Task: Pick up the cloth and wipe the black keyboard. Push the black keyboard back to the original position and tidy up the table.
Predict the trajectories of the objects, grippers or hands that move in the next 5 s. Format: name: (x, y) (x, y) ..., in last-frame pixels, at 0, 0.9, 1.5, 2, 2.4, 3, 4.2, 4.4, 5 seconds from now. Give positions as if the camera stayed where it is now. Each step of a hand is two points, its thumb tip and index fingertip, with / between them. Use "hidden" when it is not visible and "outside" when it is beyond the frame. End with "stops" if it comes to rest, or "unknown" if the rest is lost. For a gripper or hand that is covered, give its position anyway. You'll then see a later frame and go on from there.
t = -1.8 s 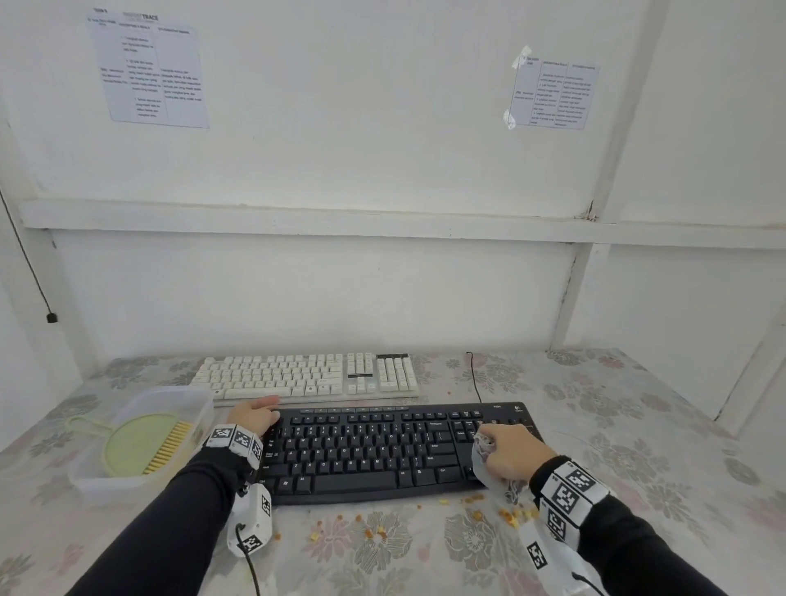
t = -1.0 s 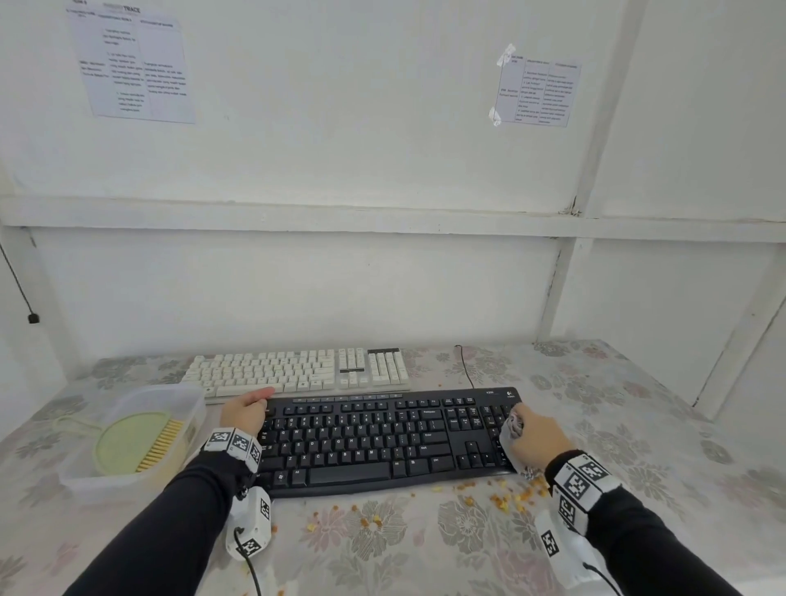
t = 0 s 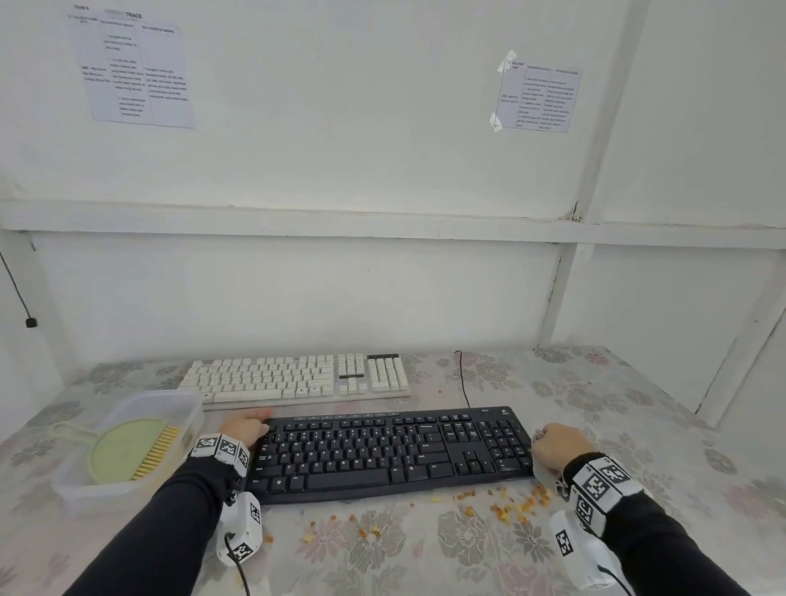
grey cloth: (539, 442) (419, 420) (159, 402) (142, 425) (156, 419) (165, 435) (159, 434) stops
clear plastic tub with green dustpan and brush: (130, 451) (130, 451) (130, 451) (139, 450) (145, 448) (163, 446) (129, 442) stops
left hand: (260, 432)/(268, 416) (264, 482)/(267, 440) (76, 464)/(38, 451) (79, 508)/(107, 439) (66, 514)/(115, 435) (72, 518)/(116, 453) (309, 494)/(260, 435) (301, 510)/(258, 435) (302, 492)/(267, 416)
right hand: (537, 433)/(539, 444) (415, 417)/(419, 396) (137, 405)/(165, 381) (134, 426)/(152, 409) (143, 416)/(174, 403) (153, 415)/(185, 404) (485, 455)/(502, 418) (488, 480)/(515, 422) unknown

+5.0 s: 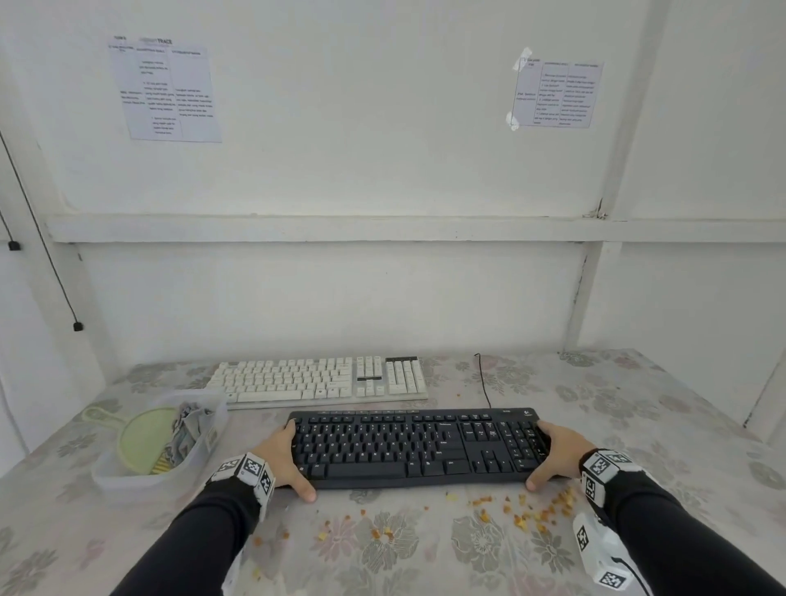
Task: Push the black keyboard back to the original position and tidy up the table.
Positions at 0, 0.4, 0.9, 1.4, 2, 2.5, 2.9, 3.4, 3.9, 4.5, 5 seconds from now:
black keyboard: (418, 447) (451, 434) (520, 411) (514, 398) (503, 397) (499, 397) (501, 395) (528, 382) stops
clear plastic tub with green dustpan and brush: (162, 444) (162, 444) (162, 444) (162, 444) (162, 444) (162, 444) (162, 444) (162, 444) (162, 444) (162, 444) (188, 447)
left hand: (318, 491)/(286, 416) (361, 470)/(329, 399) (469, 425)/(422, 368) (487, 400)/(443, 354) (478, 401)/(433, 361) (468, 407)/(435, 370) (464, 402)/(434, 367) (441, 394)/(420, 372) (317, 411)/(305, 387) (208, 484)/(188, 501) (100, 498)/(79, 476)

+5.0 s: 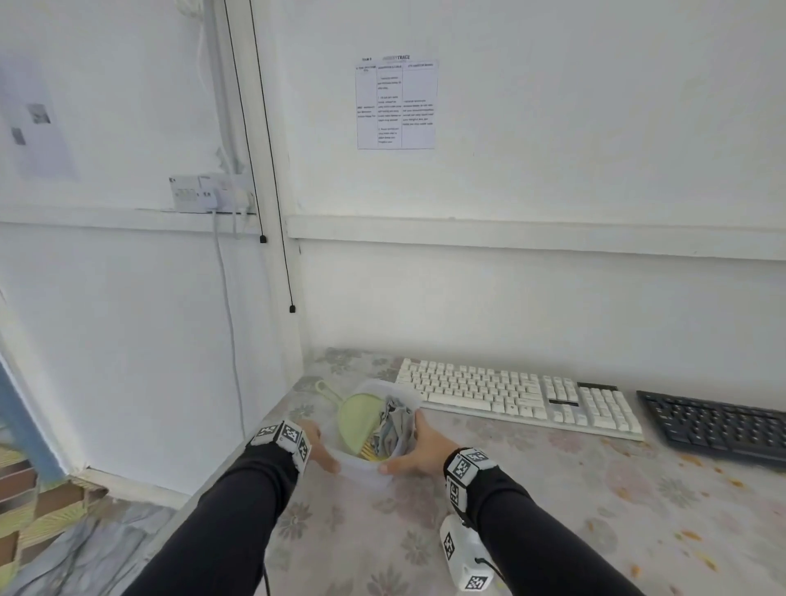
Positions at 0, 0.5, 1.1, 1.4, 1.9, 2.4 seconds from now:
grey cloth: (392, 428) (386, 422) (363, 387) (363, 372) (363, 365) (363, 364)
clear plastic tub with green dustpan and brush: (373, 433) (374, 428) (354, 395) (354, 380) (353, 372) (350, 369)
left hand: (338, 469)/(314, 442) (341, 474)/(344, 411) (325, 421)/(325, 378) (328, 402)/(329, 360) (334, 397)/(334, 357) (333, 399)/(312, 379)
right hand: (371, 466)/(407, 405) (353, 465)/(413, 397) (342, 422)/(381, 374) (342, 403)/(382, 360) (345, 395)/(386, 354) (359, 401)/(376, 370)

